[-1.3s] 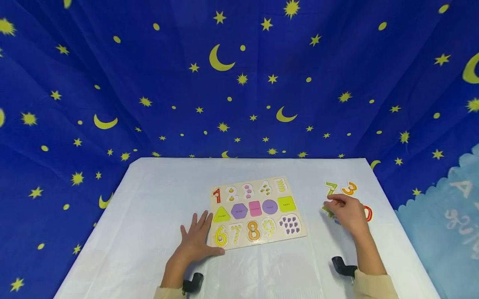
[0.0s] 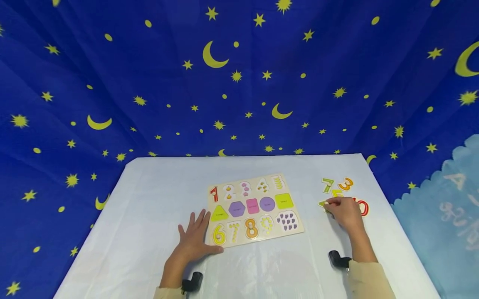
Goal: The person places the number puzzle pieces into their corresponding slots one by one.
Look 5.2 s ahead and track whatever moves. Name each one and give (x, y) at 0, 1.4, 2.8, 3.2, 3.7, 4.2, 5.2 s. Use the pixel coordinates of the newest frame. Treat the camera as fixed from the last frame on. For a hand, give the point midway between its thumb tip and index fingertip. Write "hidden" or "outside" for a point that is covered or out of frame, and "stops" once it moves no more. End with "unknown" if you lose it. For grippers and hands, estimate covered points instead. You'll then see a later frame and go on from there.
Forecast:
green number 4 puzzle piece: (326, 205) (323, 204) (294, 195) (284, 193) (276, 191) (268, 188) (263, 186)
right hand: (325, 205) (323, 202) (294, 193) (283, 190) (275, 188) (267, 187) (260, 186)

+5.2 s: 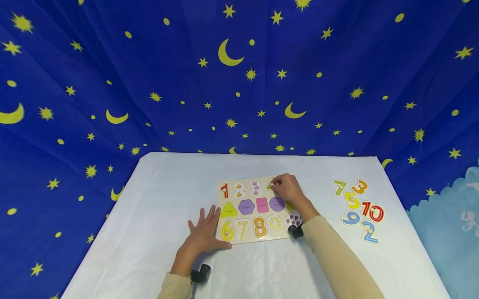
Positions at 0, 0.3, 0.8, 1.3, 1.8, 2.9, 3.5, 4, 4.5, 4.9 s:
right hand: (270, 185) (271, 184) (281, 187) (295, 195) (302, 200) (326, 210) (348, 215) (353, 218) (351, 218) (347, 217)

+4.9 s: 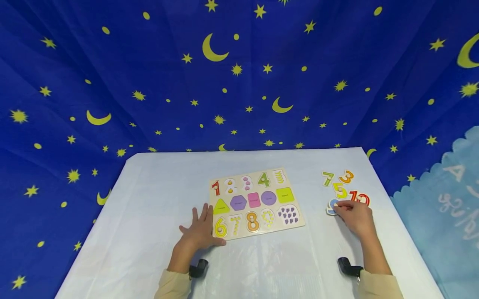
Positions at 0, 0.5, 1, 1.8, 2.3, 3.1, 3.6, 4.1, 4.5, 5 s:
blue number 9 puzzle piece: (333, 207) (321, 207) (304, 206) (293, 209) (286, 209) (274, 214) (268, 216) stops
right hand: (335, 207) (323, 205) (306, 204) (293, 208) (287, 209) (274, 214) (269, 216) stops

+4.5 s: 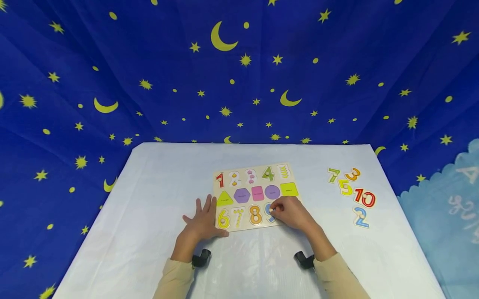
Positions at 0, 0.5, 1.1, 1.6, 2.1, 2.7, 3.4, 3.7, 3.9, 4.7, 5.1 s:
blue number 2 puzzle piece: (362, 218) (362, 218) (362, 218) (362, 218) (362, 218) (362, 217) (362, 217) (360, 217) (359, 216) (351, 214) (340, 210)
right hand: (269, 213) (269, 211) (272, 212) (288, 209) (306, 212) (340, 213) (364, 220) (363, 219) (361, 219) (353, 215) (343, 210)

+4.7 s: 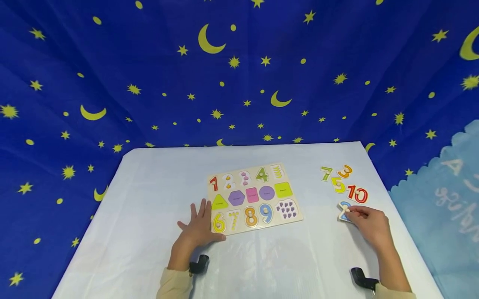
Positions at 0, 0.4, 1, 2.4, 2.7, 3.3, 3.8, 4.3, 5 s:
blue number 2 puzzle piece: (345, 211) (334, 207) (316, 202) (273, 193) (267, 193) (257, 188) (247, 185) (237, 184) (229, 184)
right hand: (347, 212) (336, 207) (318, 203) (273, 193) (267, 193) (258, 188) (247, 186) (236, 184) (227, 184)

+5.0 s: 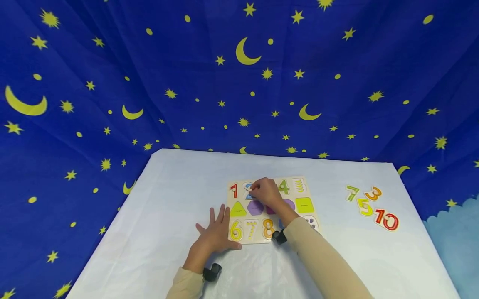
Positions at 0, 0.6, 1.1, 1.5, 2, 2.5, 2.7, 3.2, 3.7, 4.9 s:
right hand: (248, 191) (247, 191) (249, 185) (261, 186) (281, 190) (298, 193) (307, 195) (331, 196) (351, 202) (366, 206)

